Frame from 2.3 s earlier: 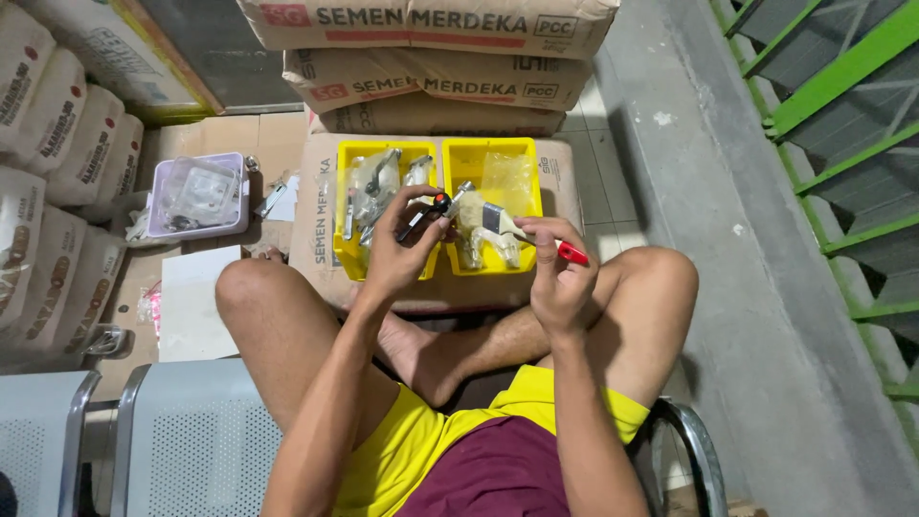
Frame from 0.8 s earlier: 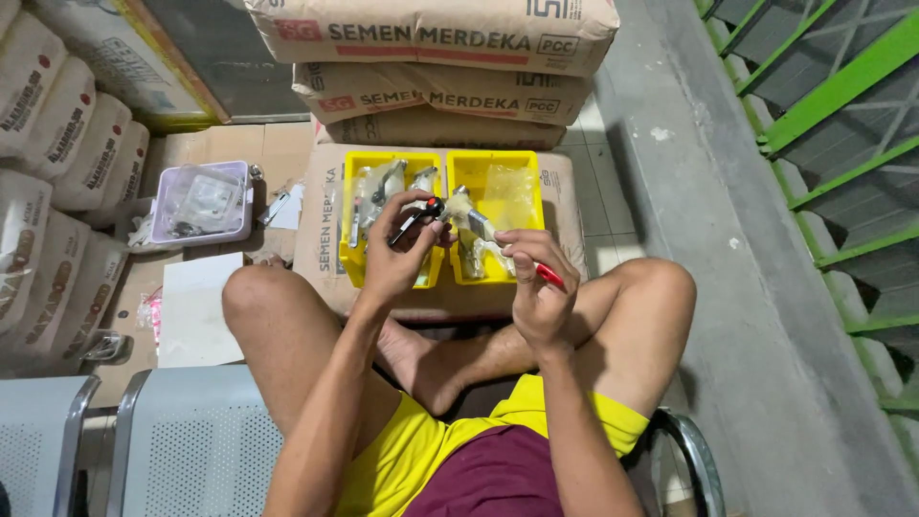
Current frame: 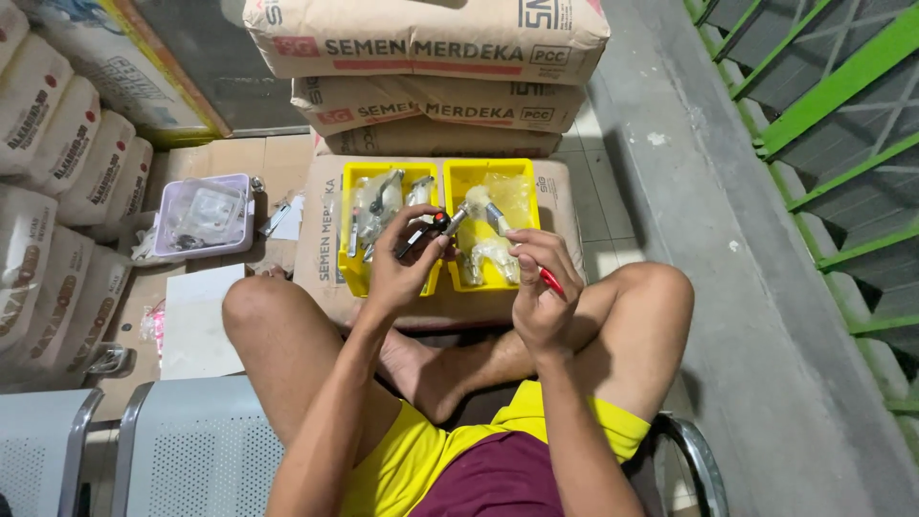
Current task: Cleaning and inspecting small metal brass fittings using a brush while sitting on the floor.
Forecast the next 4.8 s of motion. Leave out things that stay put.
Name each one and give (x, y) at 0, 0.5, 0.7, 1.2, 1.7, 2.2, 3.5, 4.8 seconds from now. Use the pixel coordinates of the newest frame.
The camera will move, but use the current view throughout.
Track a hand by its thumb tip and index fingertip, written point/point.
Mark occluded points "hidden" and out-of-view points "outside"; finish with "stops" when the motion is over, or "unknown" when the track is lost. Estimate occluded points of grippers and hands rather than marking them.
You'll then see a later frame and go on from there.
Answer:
paintbrush with red-tipped handle: (511, 238) (504, 243) (496, 248) (503, 251) (499, 243) (488, 253) (492, 263) (519, 241)
right hand: (525, 251)/(505, 256) (521, 253)/(503, 260) (514, 256)/(497, 267) (522, 255)/(509, 263) (510, 255)/(502, 249) (501, 263)/(499, 260) (505, 262)/(490, 274) (540, 246)/(518, 251)

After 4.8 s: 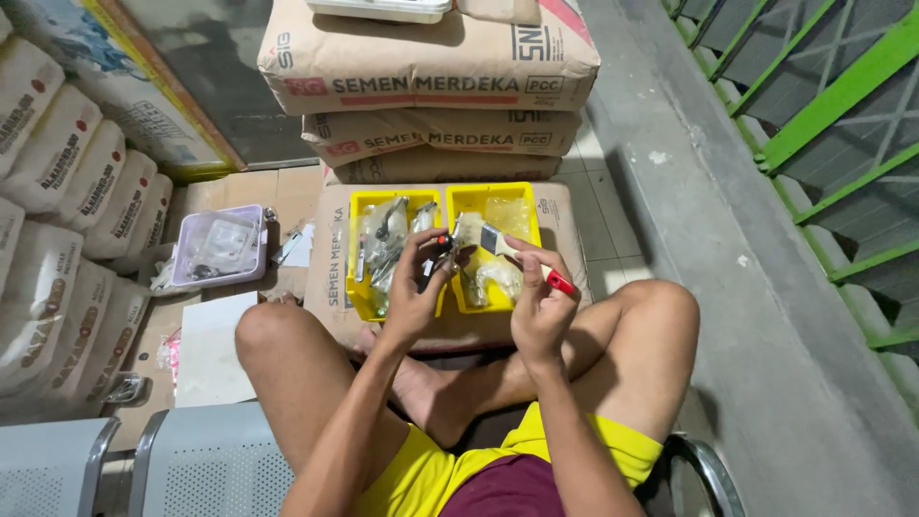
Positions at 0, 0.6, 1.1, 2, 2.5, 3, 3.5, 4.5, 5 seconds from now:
paintbrush with red-tipped handle: (513, 251) (490, 277) (517, 250) (506, 268) (498, 275) (524, 266) (508, 278) (482, 277) (507, 264)
metal tap with black lever: (442, 247) (429, 235) (444, 249) (436, 242) (440, 247) (459, 269) (461, 276) (428, 266) (444, 254)
left hand: (451, 266)/(445, 230) (428, 257)/(424, 223) (451, 264)/(443, 235) (442, 258)/(433, 228) (445, 268)/(441, 233) (457, 270)/(462, 252) (457, 275)/(457, 266) (404, 248)/(433, 248) (438, 255)/(458, 261)
right hand: (533, 255)/(513, 261) (506, 269)/(489, 282) (544, 252)/(523, 260) (532, 262)/(513, 275) (522, 269)/(503, 284) (547, 263)/(527, 275) (518, 282)/(504, 290) (501, 280)/(484, 286) (531, 259)/(508, 267)

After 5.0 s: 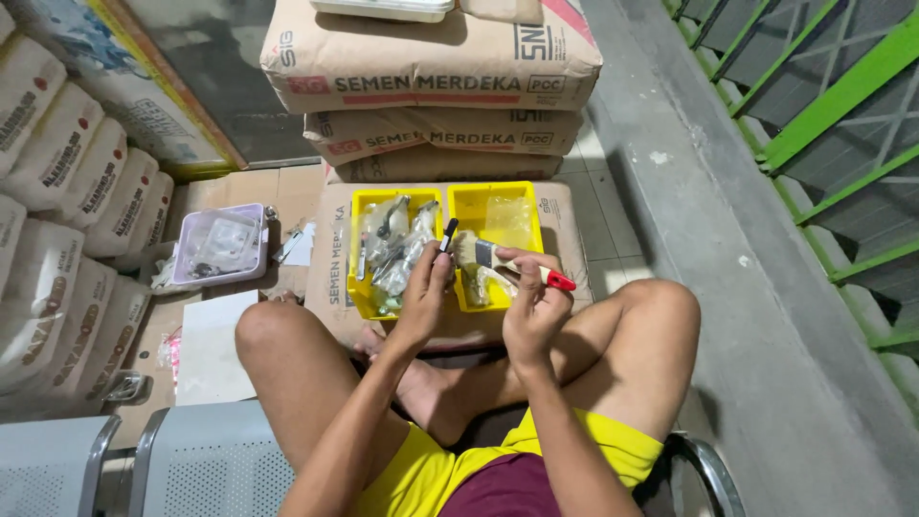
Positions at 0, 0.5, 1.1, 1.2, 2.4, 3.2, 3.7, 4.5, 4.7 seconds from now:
paintbrush with red-tipped handle: (510, 263) (503, 274) (498, 274) (475, 293) (478, 291) (469, 301) (492, 284) (497, 285) (478, 297)
metal tap with black lever: (447, 253) (445, 251) (437, 254) (429, 252) (428, 251) (416, 255) (427, 259) (430, 258) (418, 258)
left hand: (441, 253)/(461, 259) (443, 252)/(456, 259) (433, 251)/(422, 243) (406, 244)/(432, 241) (402, 241)/(430, 237) (389, 240)/(421, 242) (400, 241)/(434, 246) (405, 242)/(436, 250) (393, 237)/(426, 245)
right hand: (534, 258)/(511, 266) (521, 262)/(500, 281) (516, 275)/(496, 280) (486, 287)/(470, 299) (498, 285)/(479, 298) (493, 294)/(475, 307) (523, 279)/(500, 285) (534, 281)/(513, 286) (516, 288)/(495, 295)

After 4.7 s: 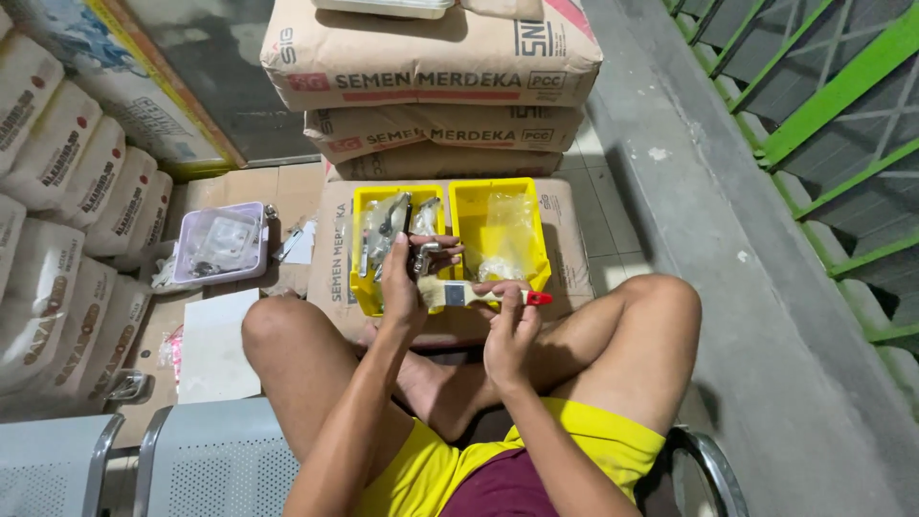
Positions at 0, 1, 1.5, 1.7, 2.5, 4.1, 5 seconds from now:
paintbrush with red-tipped handle: (480, 294) (517, 272) (528, 280) (513, 291) (518, 283) (546, 191) (523, 224)
metal tap with black lever: (419, 256) (453, 265) (464, 256) (463, 249) (466, 248) (540, 175) (513, 210)
left hand: (394, 234)/(427, 242) (440, 257)/(459, 266) (458, 268)/(473, 239) (455, 267)/(469, 237) (468, 275)/(472, 250) unknown
right hand: (518, 285)/(496, 292) (565, 260)/(543, 266) (551, 292)/(529, 294) (523, 293)/(507, 302) (537, 296)/(515, 296) (559, 170)/(557, 157) (528, 203)/(527, 200)

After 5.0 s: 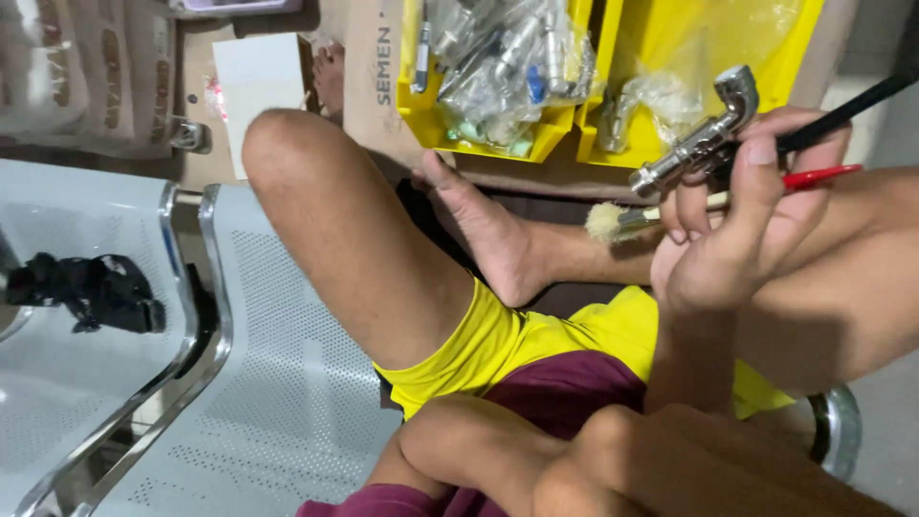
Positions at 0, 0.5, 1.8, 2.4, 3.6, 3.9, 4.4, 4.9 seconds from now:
paintbrush with red-tipped handle: (714, 200) (724, 187) outside outside outside (911, 478) outside outside
metal tap with black lever: (704, 145) (705, 126) (755, 254) (664, 172) (633, 151) (653, 151) (655, 147) (643, 149)
right hand: (760, 141)/(761, 128) (762, 130)/(776, 109) unknown

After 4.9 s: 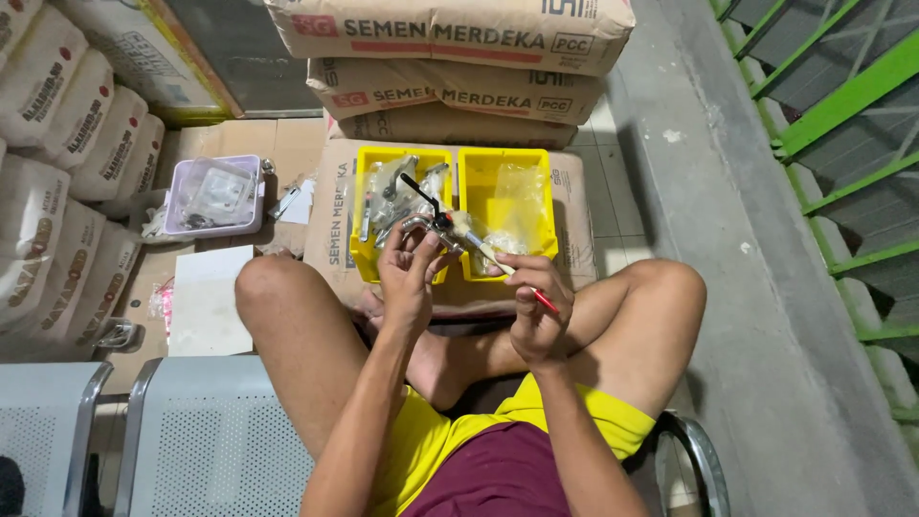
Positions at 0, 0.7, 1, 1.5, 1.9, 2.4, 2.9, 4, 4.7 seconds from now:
paintbrush with red-tipped handle: (498, 260) (503, 264) (497, 262) (509, 264) (510, 271) (510, 268) (538, 261) (552, 252) (510, 261)
metal tap with black lever: (432, 225) (426, 220) (423, 219) (433, 224) (434, 229) (452, 236) (454, 241) (464, 246) (454, 235)
left hand: (433, 235)/(424, 219) (432, 233)/(421, 217) (430, 234)/(418, 218) (429, 238)/(434, 212) (433, 242)/(443, 208) (440, 245)/(456, 215) (450, 245)/(464, 221) (455, 249)/(469, 228) (458, 252)/(462, 220)
right hand: (528, 291)/(505, 286) (555, 281)/(525, 288) (535, 278)/(515, 290) (546, 274)/(526, 286) (549, 265)/(529, 285) (562, 246)/(541, 263) (595, 252)/(570, 263) (594, 278)/(568, 279) (531, 267)/(511, 277)

